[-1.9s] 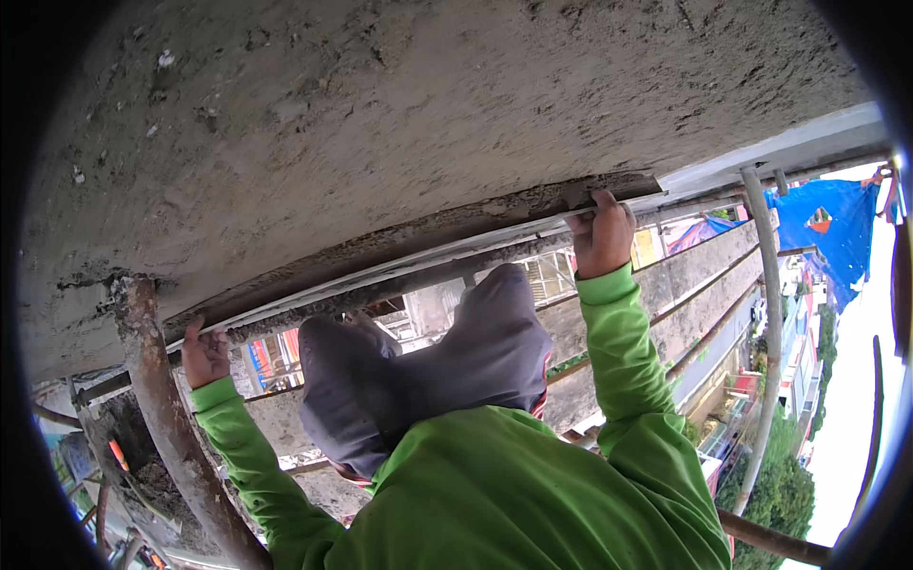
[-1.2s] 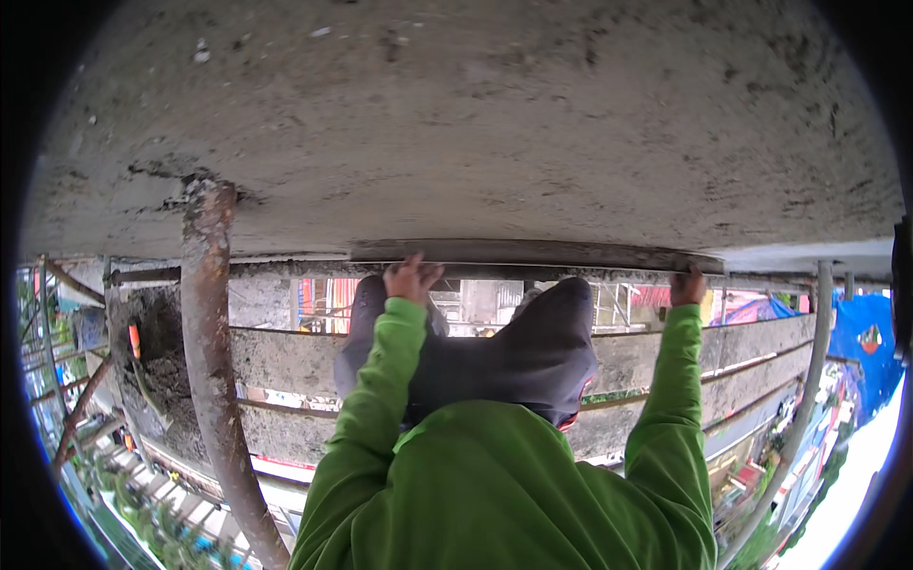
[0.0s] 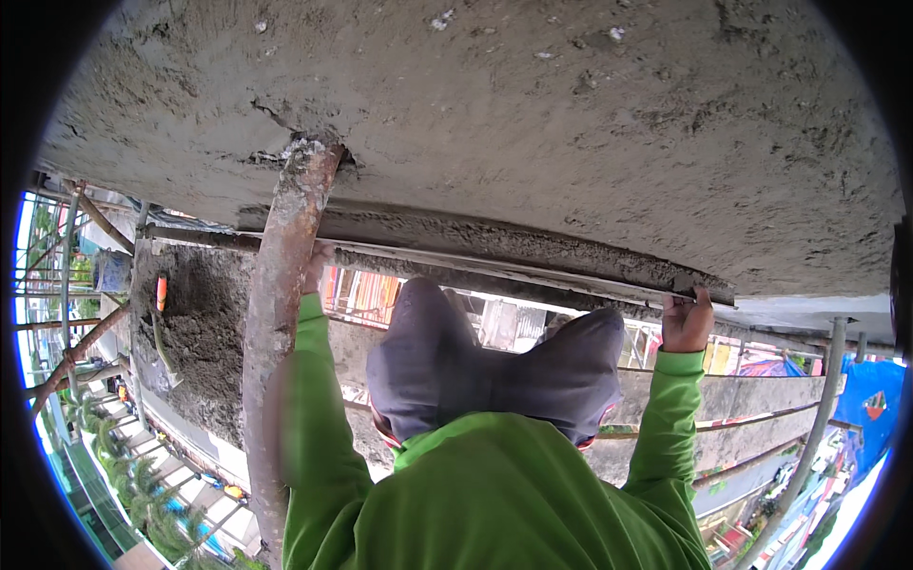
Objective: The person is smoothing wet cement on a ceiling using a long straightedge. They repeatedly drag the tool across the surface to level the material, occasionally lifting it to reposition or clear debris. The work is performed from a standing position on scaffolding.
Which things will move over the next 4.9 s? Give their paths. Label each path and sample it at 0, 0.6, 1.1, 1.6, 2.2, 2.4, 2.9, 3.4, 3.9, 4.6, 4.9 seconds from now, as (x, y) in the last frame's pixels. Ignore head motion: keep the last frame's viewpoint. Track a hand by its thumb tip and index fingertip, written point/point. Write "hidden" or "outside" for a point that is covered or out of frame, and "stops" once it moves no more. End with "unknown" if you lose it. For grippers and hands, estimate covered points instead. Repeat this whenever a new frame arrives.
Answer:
long metal straightedge: (492, 244) (567, 253) (578, 259) (594, 249) (608, 258) (618, 251) (635, 233) (610, 238) (638, 212) (448, 222) (485, 220)
left hand: (293, 228)/(299, 219) (382, 221)/(368, 224) (433, 220)/(428, 227) (420, 204)/(412, 212) (447, 224)/(442, 231) (449, 210)/(444, 219) (482, 190)/(474, 208) (451, 195)/(442, 213) (465, 151)/(457, 172) (161, 165)/(154, 183) (181, 156)/(166, 178)
right hand: (700, 286)/(693, 280) (742, 295)/(738, 289) (729, 311)/(727, 307) (719, 307)/(729, 298) (745, 301)/(741, 295) (760, 305)/(760, 296) (791, 303)/(787, 296) (759, 305)/(756, 298) (775, 302)/(772, 292) (634, 276)/(623, 268) (658, 289)/(650, 278)

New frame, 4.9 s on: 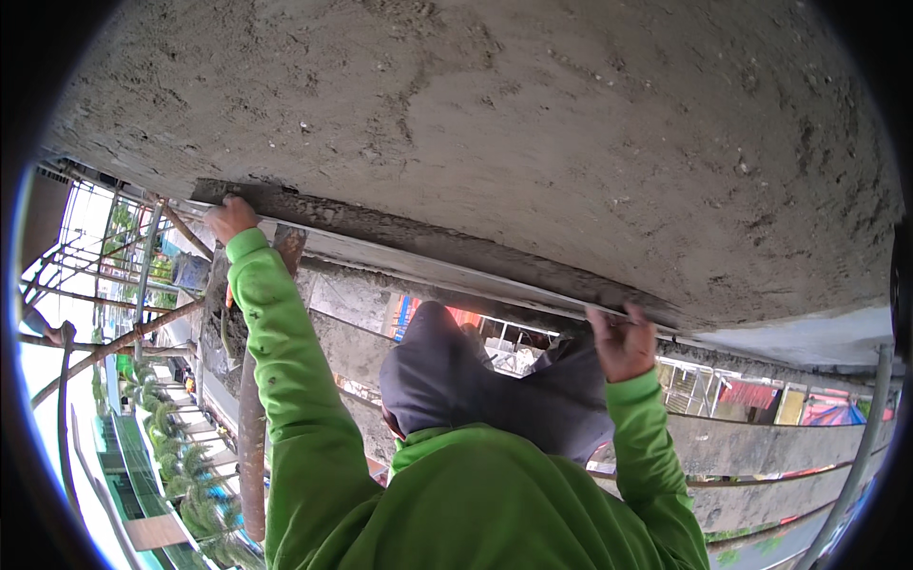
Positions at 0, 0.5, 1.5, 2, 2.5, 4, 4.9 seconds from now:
long metal straightedge: (428, 245) (514, 231) (347, 229) (391, 207) (470, 143) (179, 306) (113, 308)
left hand: (233, 198)/(224, 211) (283, 197)/(272, 208) (204, 196)/(208, 197) (196, 173)/(209, 165) (202, 143)/(235, 152) (357, 404)/(337, 411) (359, 405)/(337, 412)
right hand: (622, 311)/(619, 299) (762, 323)/(756, 311) (512, 266)/(504, 266) (637, 274)/(619, 267) (837, 314)/(831, 289) (180, 301)/(175, 298) (94, 289)/(92, 285)

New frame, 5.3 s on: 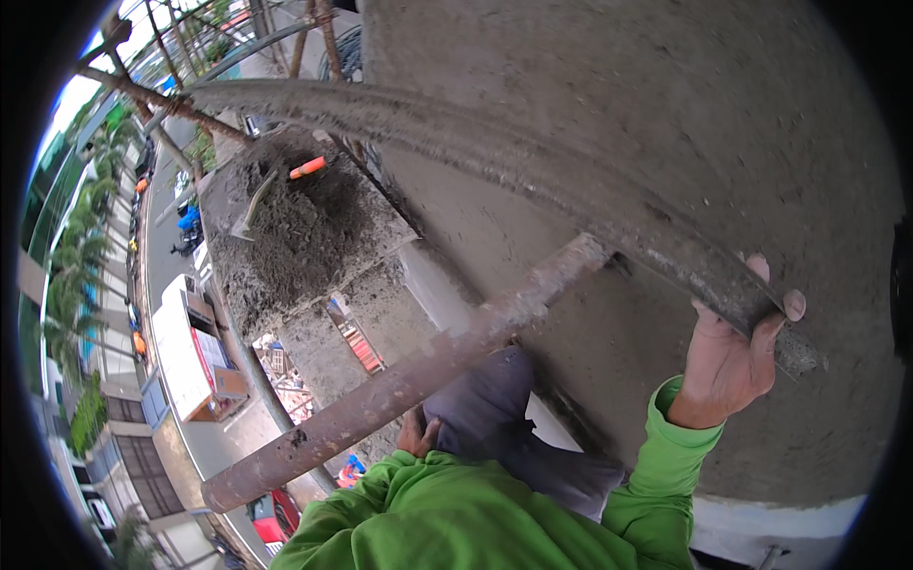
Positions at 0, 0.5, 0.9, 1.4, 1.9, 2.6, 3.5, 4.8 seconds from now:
long metal straightedge: (528, 164) (569, 459) (586, 480) (634, 449) (634, 417) (628, 409) (622, 418) (579, 349)
left hand: (435, 422)/(425, 404) (548, 437)/(570, 333) (589, 444)/(589, 437) (580, 369)/(579, 368) (558, 316)/(554, 314) (565, 322)/(548, 320) (559, 341)/(550, 345) (506, 240)/(499, 229)
right hand: (778, 332)/(794, 315) (700, 508)/(707, 503) (654, 552)/(657, 546) (671, 506)/(670, 501) (680, 476)/(678, 472) (681, 477)/(681, 472) (676, 477)/(673, 477) (615, 426)/(623, 425)

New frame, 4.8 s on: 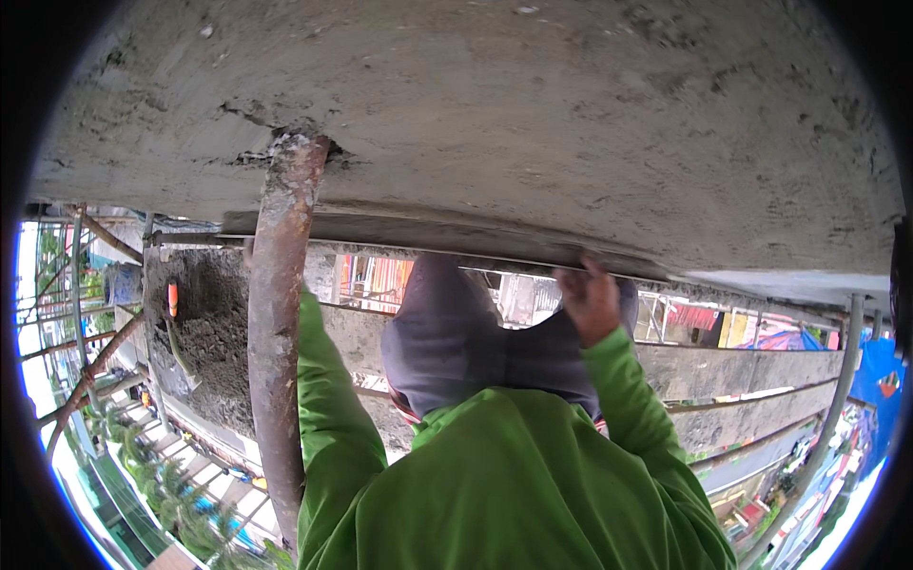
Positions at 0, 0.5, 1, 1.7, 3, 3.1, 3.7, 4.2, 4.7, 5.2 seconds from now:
long metal straightedge: (449, 238) (444, 225) (580, 222) (667, 266) (505, 250) (513, 250) (506, 247) (467, 231) (394, 244) (374, 245)
left hand: (280, 222)/(276, 211) (265, 192)/(259, 191) (345, 195)/(341, 195) (543, 250)/(541, 252) (363, 241)/(361, 234) (381, 243)/(380, 237) (391, 234)/(385, 230) (287, 220)/(286, 216) (299, 235)/(294, 235) (291, 229)/(288, 229)
right hand: (572, 273)/(583, 260) (550, 261)/(561, 247) (753, 260)/(745, 251) (750, 289)/(765, 279) (650, 258)/(644, 252) (654, 262)/(647, 255) (622, 274)/(640, 261) (606, 256)/(614, 242) (476, 250)/(467, 248) (471, 249)/(475, 249)

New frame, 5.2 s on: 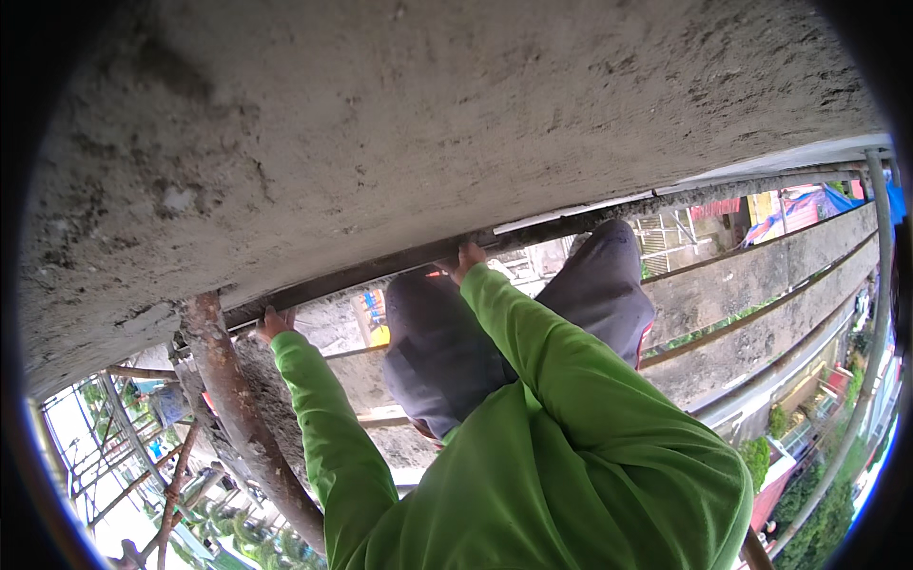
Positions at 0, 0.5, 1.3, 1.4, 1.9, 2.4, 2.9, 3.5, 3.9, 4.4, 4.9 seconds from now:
long metal straightedge: (349, 278) (368, 258) (406, 250) (408, 252) (445, 240) (483, 231) (549, 221) (595, 213) (596, 211) (568, 219) (539, 222)
left hand: (268, 296)/(268, 295) (280, 289)/(280, 290) (328, 273)/(319, 279) (336, 273)/(328, 280) (373, 257)/(360, 264) (403, 253)/(396, 252) (492, 240)/(492, 239) (544, 229)/(540, 231) (537, 229)/(528, 233) (509, 237)/(500, 236) (458, 244)/(459, 238)
right hand: (446, 242)/(454, 238) (493, 227)/(483, 220) (535, 212)/(530, 206) (547, 210)/(540, 205) (571, 206)/(579, 203) (602, 222)/(625, 215) (660, 205)/(673, 197) (685, 207)/(687, 207) (677, 205)/(687, 203) (662, 216)/(674, 211) (637, 213)/(648, 213)

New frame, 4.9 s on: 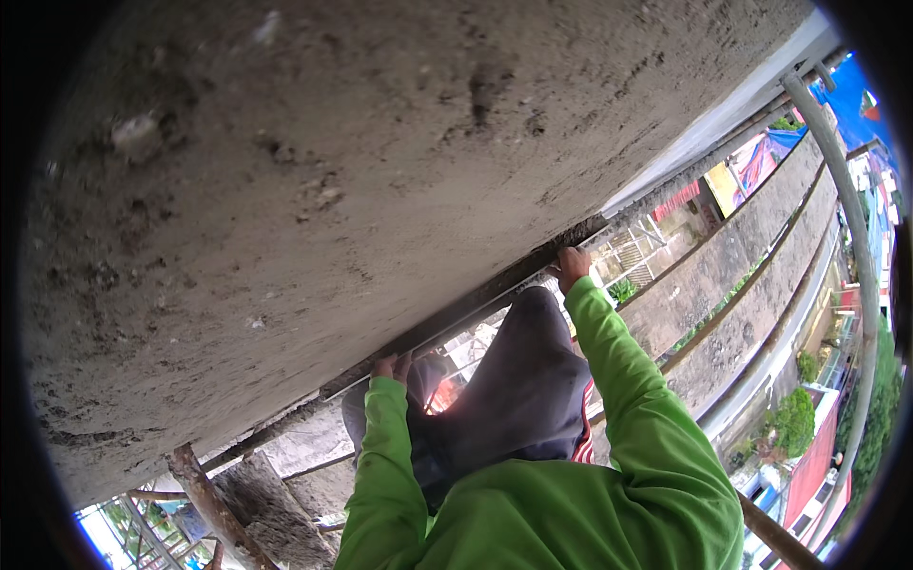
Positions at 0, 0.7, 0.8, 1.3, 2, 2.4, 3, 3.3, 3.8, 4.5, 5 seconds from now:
long metal straightedge: (456, 313) (499, 292) (494, 296) (465, 309) (413, 342) (482, 301) (453, 317) (424, 332) (335, 395) (325, 529) outside
left hand: (392, 354)/(393, 348) (445, 326)/(445, 322) (446, 334)/(444, 329) (407, 345)/(411, 342) (348, 381)/(349, 376) (430, 339)/(428, 333) (392, 354)/(393, 349) (353, 376)/(355, 368) (286, 436)/(289, 431) (333, 560)/(317, 543) outside
right hand: (551, 268)/(562, 263) (587, 246)/(603, 239) (581, 252)/(598, 243) (554, 269)/(570, 260) (506, 297)/(527, 289) (577, 256)/(588, 245) (556, 266)/(575, 257) (532, 278)/(553, 268) (435, 357)/(444, 345) (332, 462)/(322, 450) (330, 470)/(330, 461)

